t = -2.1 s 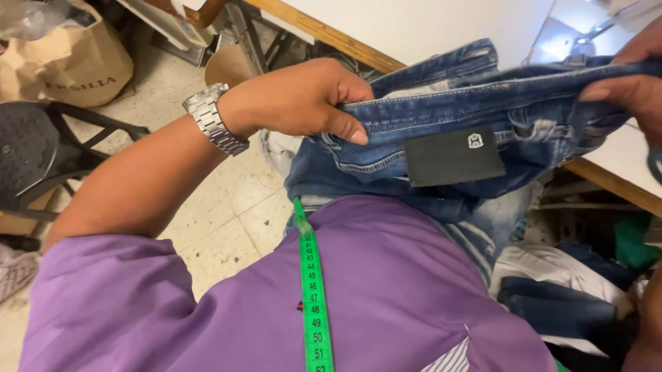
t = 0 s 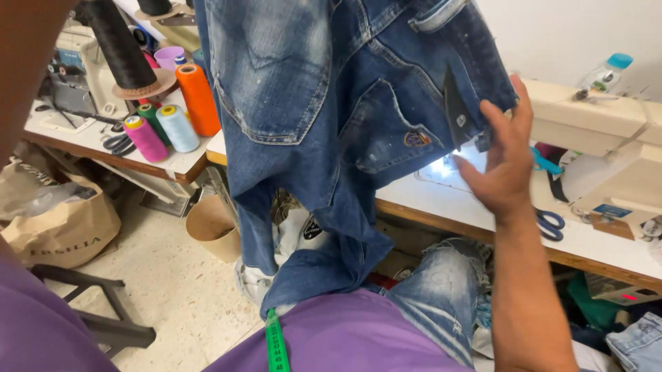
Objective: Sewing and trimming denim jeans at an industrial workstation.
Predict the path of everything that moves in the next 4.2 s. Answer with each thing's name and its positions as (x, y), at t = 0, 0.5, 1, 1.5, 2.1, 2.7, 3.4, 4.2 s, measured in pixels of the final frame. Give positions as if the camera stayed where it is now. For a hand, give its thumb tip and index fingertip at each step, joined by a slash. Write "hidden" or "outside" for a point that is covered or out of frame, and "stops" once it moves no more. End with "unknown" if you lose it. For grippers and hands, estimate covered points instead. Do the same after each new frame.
blue denim jeans: hidden (320, 146) (335, 135) (334, 129) (341, 122) (348, 127) (356, 131) (355, 219)
right hand: (456, 150)/(481, 105) (498, 66)/(522, 56) outside outside outside outside outside (544, 98)/(541, 110)

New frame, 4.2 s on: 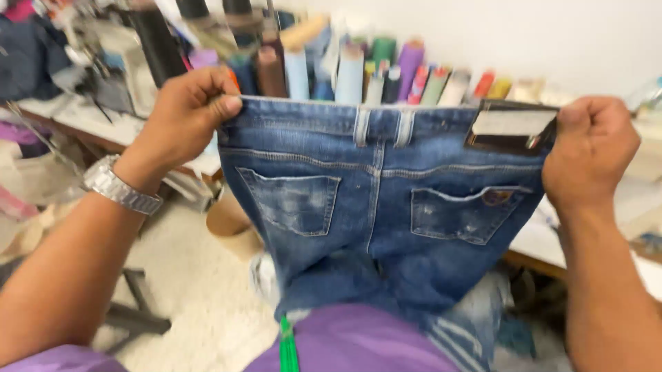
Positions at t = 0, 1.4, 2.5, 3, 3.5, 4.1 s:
blue denim jeans: (372, 212) (386, 244) (377, 237) (376, 237) (367, 250) (372, 238)
small metal thread snips: hidden hidden (434, 276) (448, 282) (449, 298) (448, 246)
left hand: (243, 101)/(234, 106) (417, 238)/(418, 231) (415, 245)/(421, 239) (359, 234)/(363, 229) (394, 245)/(381, 244) (369, 257)/(370, 250)

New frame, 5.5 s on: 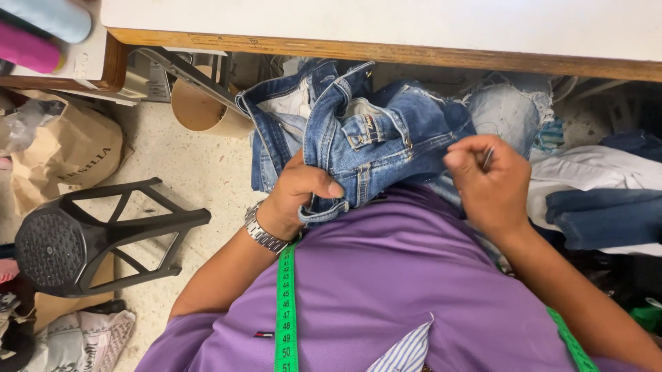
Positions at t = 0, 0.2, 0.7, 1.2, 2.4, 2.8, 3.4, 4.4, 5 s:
blue denim jeans: (346, 139) (351, 143) (348, 144) (354, 141) (350, 142) (340, 139) (334, 145) (327, 143) (329, 140)
small metal thread snips: (486, 162) (474, 189) (486, 174) (455, 178) (467, 172) (490, 177) (425, 188) (412, 203) (424, 203)
left hand: (335, 187)/(353, 149) (341, 202)/(361, 165) (343, 210)/(323, 211) (364, 209)/(336, 203) (354, 222)/(372, 195) (369, 197)/(369, 181) (377, 194)/(377, 179) (384, 192)/(385, 185) (382, 190)/(359, 169)
right hand: (457, 149)/(450, 151) (422, 175)/(436, 159) (453, 151)/(447, 153) (440, 183)/(449, 194) (452, 165)/(451, 162) (450, 184)/(464, 156) (410, 177)/(406, 164) (414, 176)/(404, 182) (419, 173)/(405, 176)

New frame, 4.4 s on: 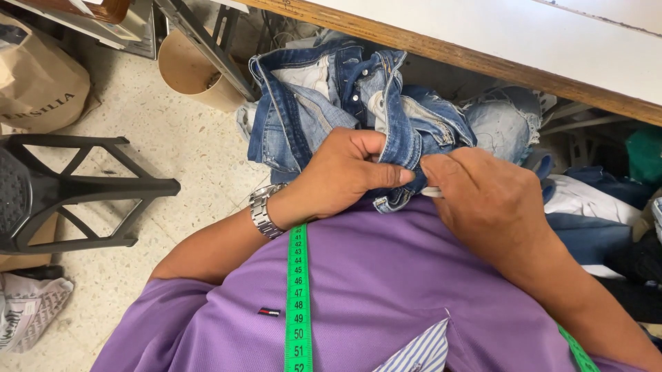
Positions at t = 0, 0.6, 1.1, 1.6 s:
blue denim jeans: (362, 119) (366, 116) (373, 112) (395, 104)
small metal thread snips: (437, 191) (448, 193) (545, 111) outside
left hand: (412, 177)/(413, 170) (411, 173)/(393, 150) (404, 145)/(408, 118) (425, 104)/(442, 53)
right hand: (444, 165)/(431, 170) (447, 163)/(434, 164) (544, 83)/(538, 91) outside

